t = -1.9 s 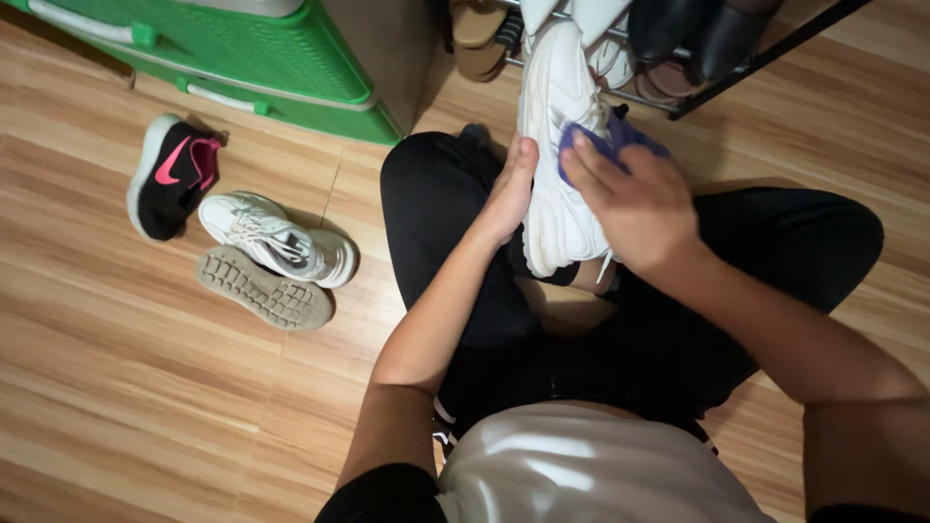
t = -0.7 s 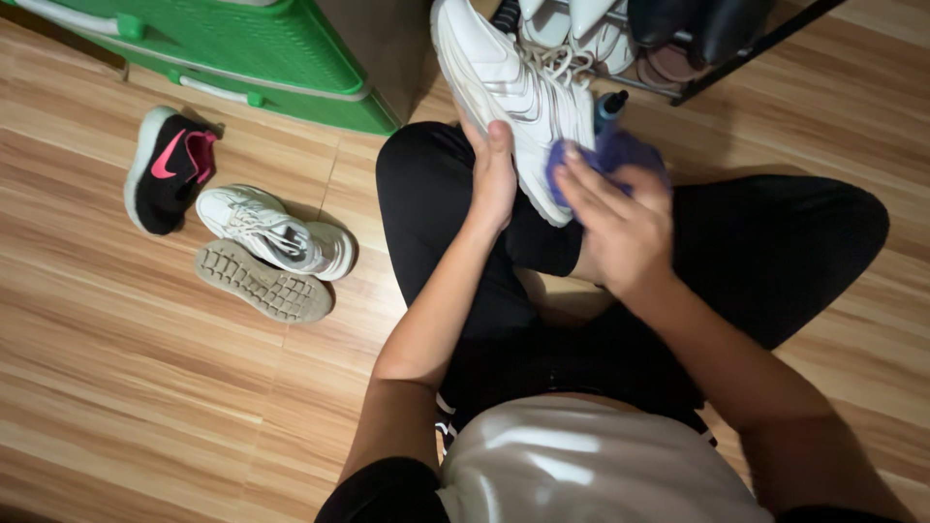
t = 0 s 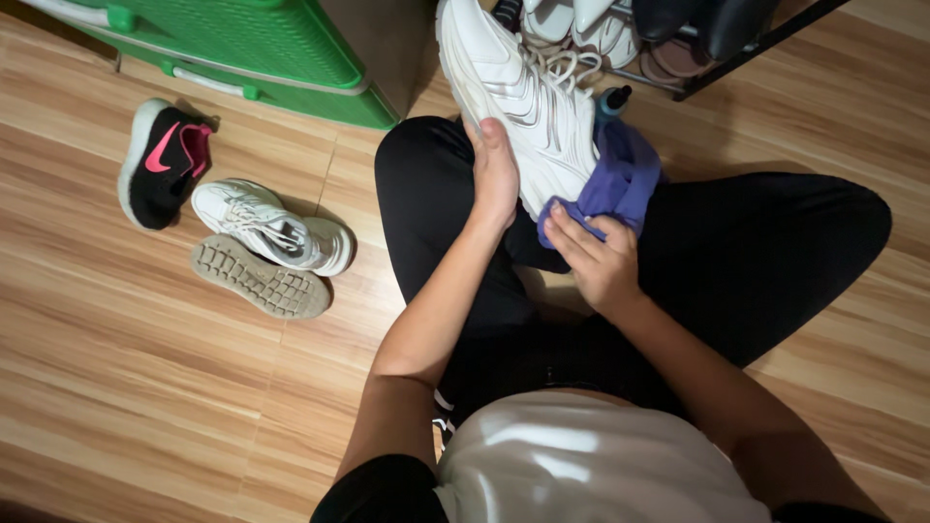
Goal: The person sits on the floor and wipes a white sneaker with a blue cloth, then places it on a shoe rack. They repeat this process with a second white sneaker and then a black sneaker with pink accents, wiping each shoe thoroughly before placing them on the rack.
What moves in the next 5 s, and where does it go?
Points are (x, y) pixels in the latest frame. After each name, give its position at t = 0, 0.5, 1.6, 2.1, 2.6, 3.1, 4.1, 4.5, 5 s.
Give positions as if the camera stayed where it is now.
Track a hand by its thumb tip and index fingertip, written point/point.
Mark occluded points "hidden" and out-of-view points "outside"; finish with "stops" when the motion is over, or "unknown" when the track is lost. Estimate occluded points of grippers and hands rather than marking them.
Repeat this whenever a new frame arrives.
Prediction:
white sneaker with beige laces: (526, 105) (526, 100) (593, 127) (760, 107) hidden hidden outside hidden hidden
blue cloth: (610, 183) (615, 180) (696, 168) stops
left hand: (485, 121)/(472, 91) (494, 122)/(471, 99) (589, 204)/(572, 137) (555, 314)/(469, 92) outside outside outside (415, 111)/(384, 76) (299, 268)/(252, 261)
right hand: (567, 239)/(549, 220) (552, 227)/(525, 202) (659, 181)/(721, 92) (805, 92)/outside outside outside outside (439, 86)/(423, 45) (281, 274)/(251, 263)

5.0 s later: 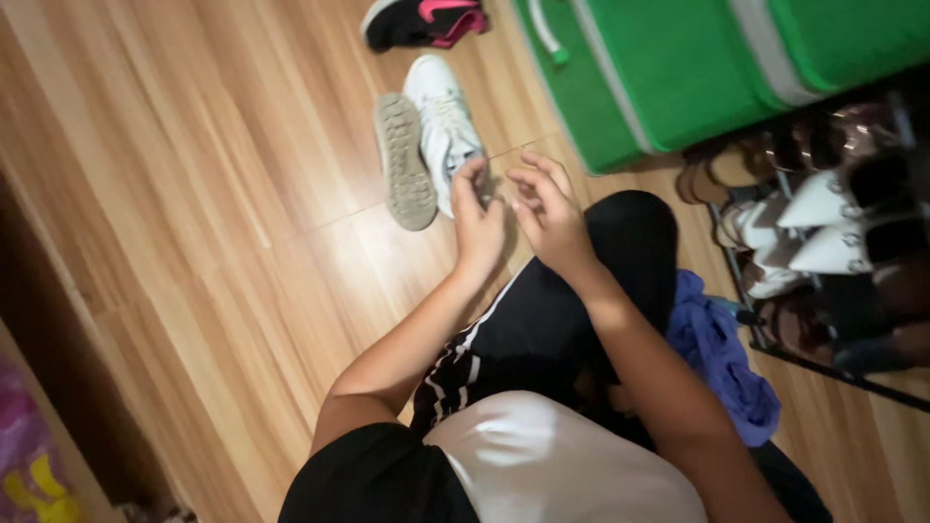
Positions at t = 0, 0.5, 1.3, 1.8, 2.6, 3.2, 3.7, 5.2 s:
white sneaker with cream laces: (445, 131) (443, 126) (520, 153) (636, 247) (727, 328) (713, 333) (698, 319) (712, 320)
blue cloth: (719, 356) (719, 356) (719, 356) (719, 356) (719, 402) (825, 404) (778, 372) (795, 410)
left hand: (494, 199)/(481, 160) (447, 185)/(424, 165) (514, 194)/(484, 165) (627, 319)/(631, 228) (739, 344)/(746, 315) (737, 340)/(751, 324) (716, 322)/(730, 314) (733, 319)/(747, 307)
right hand: (515, 201)/(514, 174) (456, 205)/(460, 181) (525, 254)/(545, 239) (667, 393)/(706, 349) (763, 407)/(770, 415) outside (775, 395)/(806, 369) (861, 466)/(893, 447)

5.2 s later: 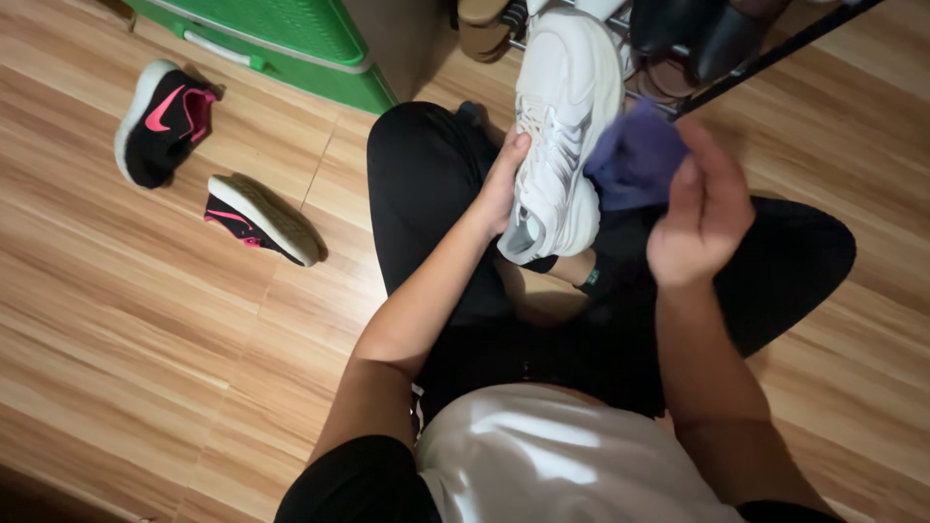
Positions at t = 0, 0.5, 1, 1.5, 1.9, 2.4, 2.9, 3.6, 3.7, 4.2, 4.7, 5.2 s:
white sneaker with cream laces: (561, 134) (561, 139) (548, 134) (535, 138) (536, 132) (549, 140) (496, 100) stops
blue cloth: (636, 157) (587, 165) (629, 138) (600, 182) (625, 159) (610, 181) (602, 168) stops
small blue spray bottle with black cap: (606, 119) (606, 119) (606, 119) (606, 119) (606, 119) (606, 119) (606, 119) (606, 110) (632, 112) (601, 176) (629, 172) (667, 136)
left hand: (524, 135)/(542, 108) (524, 140)/(544, 123) (511, 121)/(555, 120) (505, 132)/(529, 117) (497, 120)/(540, 114) (515, 130)/(536, 116) (447, 87)/(496, 64) stops
right hand: (674, 167)/(682, 128) (547, 208)/(537, 188) (652, 151)/(664, 121) (570, 252)/(584, 214) (649, 194)/(687, 153) (580, 249)/(591, 214) (671, 125)/(678, 98) (594, 121)/(617, 83) (605, 126)/(641, 76) (585, 179)/(579, 128) (608, 179)/(611, 131) (646, 153)/(672, 90)

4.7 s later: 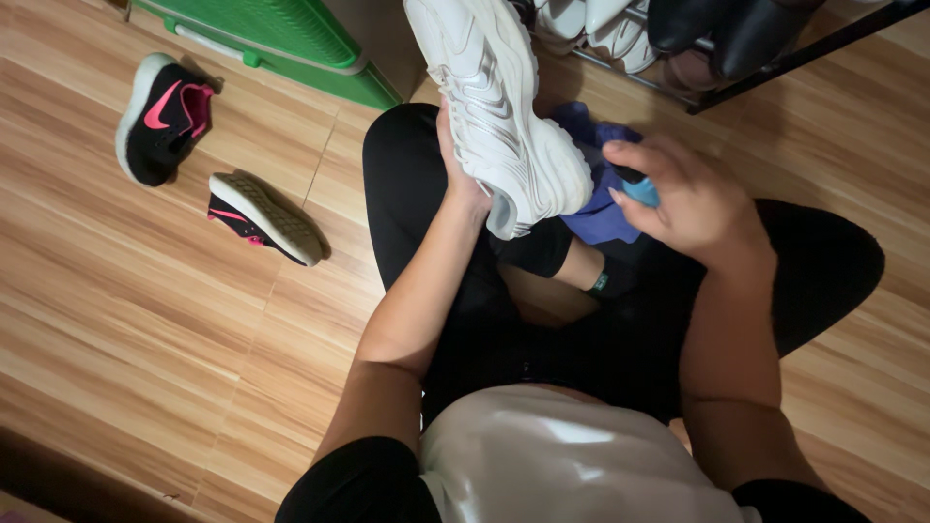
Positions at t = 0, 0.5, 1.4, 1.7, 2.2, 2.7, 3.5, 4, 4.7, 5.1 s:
blue cloth: (600, 182) (600, 182) (600, 182) (600, 182) (608, 183) (609, 205) (564, 229) (557, 253) (561, 244) (564, 252)
small blue spray bottle with black cap: (636, 185) (680, 146) (614, 96) stops
left hand: (445, 96)/(489, 73) (446, 94)/(491, 70) (447, 90)/(491, 65) (445, 88)/(493, 61) (443, 91)/(485, 63) (443, 98)/(485, 70) (451, 101)/(496, 83) (453, 99)/(486, 80) (464, 99)/(501, 79) (464, 97)/(506, 80)
right hand: (611, 195)/(613, 147) (653, 168)/(683, 101) (612, 98)/(623, 69) (645, 114)/(658, 95) (605, 141)/(624, 141) (692, 118)/(676, 127) (560, 208)/(530, 169) (576, 233)/(561, 200) (587, 224)/(567, 188) (588, 213)/(559, 176)

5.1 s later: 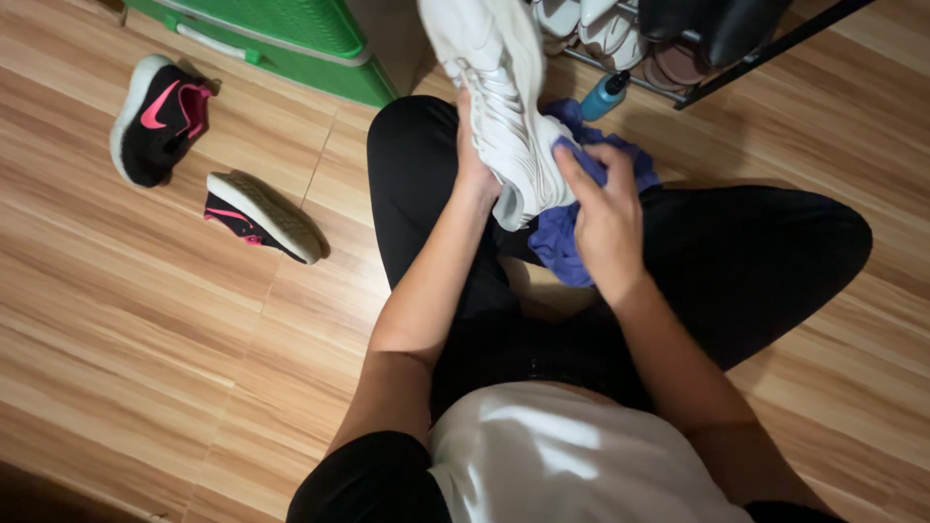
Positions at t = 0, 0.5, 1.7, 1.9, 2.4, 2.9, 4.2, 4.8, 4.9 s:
white sneaker with cream laces: (498, 102) (495, 104) (504, 108) (511, 106) (518, 106) (512, 100) (527, 123) (530, 110) (525, 110)
blue cloth: (581, 196) (580, 197) (581, 184) (578, 209) (571, 181) (580, 174) (563, 60) (596, 172) (597, 185)
left hand: (462, 86)/(502, 70) (460, 88)/(495, 72) (469, 94)/(497, 72) (470, 94)/(495, 70) (499, 95)/(514, 77) (478, 96)/(503, 76) (493, 112)/(507, 82) (490, 101)/(506, 75) (487, 96)/(509, 77)
right hand: (587, 189)/(561, 152) (597, 214)/(583, 174) (561, 199)/(546, 150) (579, 235)/(561, 193) (588, 137)/(553, 82) (576, 164)/(556, 124) (557, 85)/(540, 42) (602, 212)/(574, 171) (605, 219)/(582, 180)

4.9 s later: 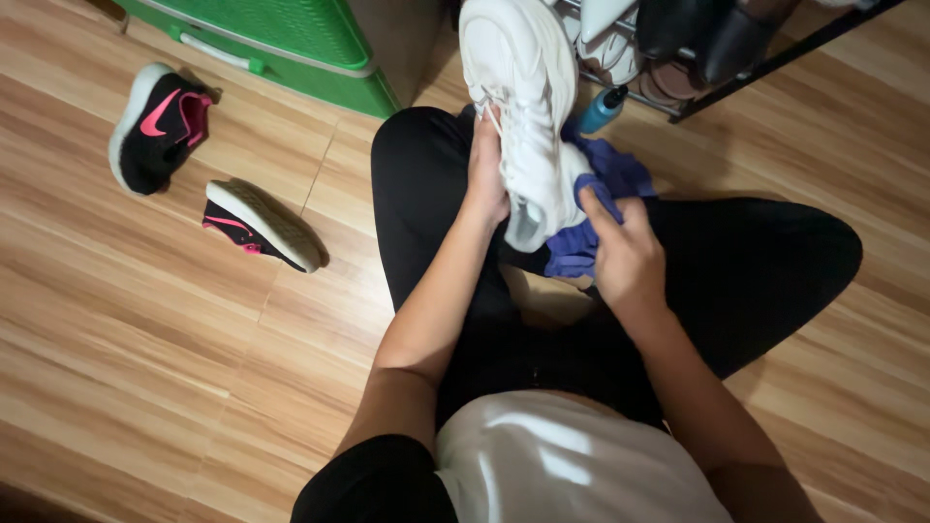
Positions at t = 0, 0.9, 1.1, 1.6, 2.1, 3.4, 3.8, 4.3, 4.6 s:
white sneaker with cream laces: (526, 122) (532, 137) (510, 157) (516, 185) (545, 191) (555, 179) (533, 146) (532, 141) (531, 136)
blue cloth: (599, 196) (595, 244) (623, 185) (574, 137) (637, 141) (607, 92) (558, 97) (590, 179) (555, 154)
left hand: (490, 108)/(511, 91) (468, 137)/(514, 113) (438, 125)/(496, 113) (464, 139)/(515, 136) (513, 179)/(534, 132) (537, 161)/(541, 124) (495, 128)/(498, 93) (490, 124)/(482, 79) (490, 115)/(484, 78)
right hand: (606, 229)/(584, 191) (592, 189)/(594, 169) (645, 157)/(656, 110) (558, 139)/(572, 117) (629, 122)/(615, 121) (620, 98)/(592, 76) (570, 143)/(554, 92) (585, 215)/(549, 179) (544, 172)/(508, 132)

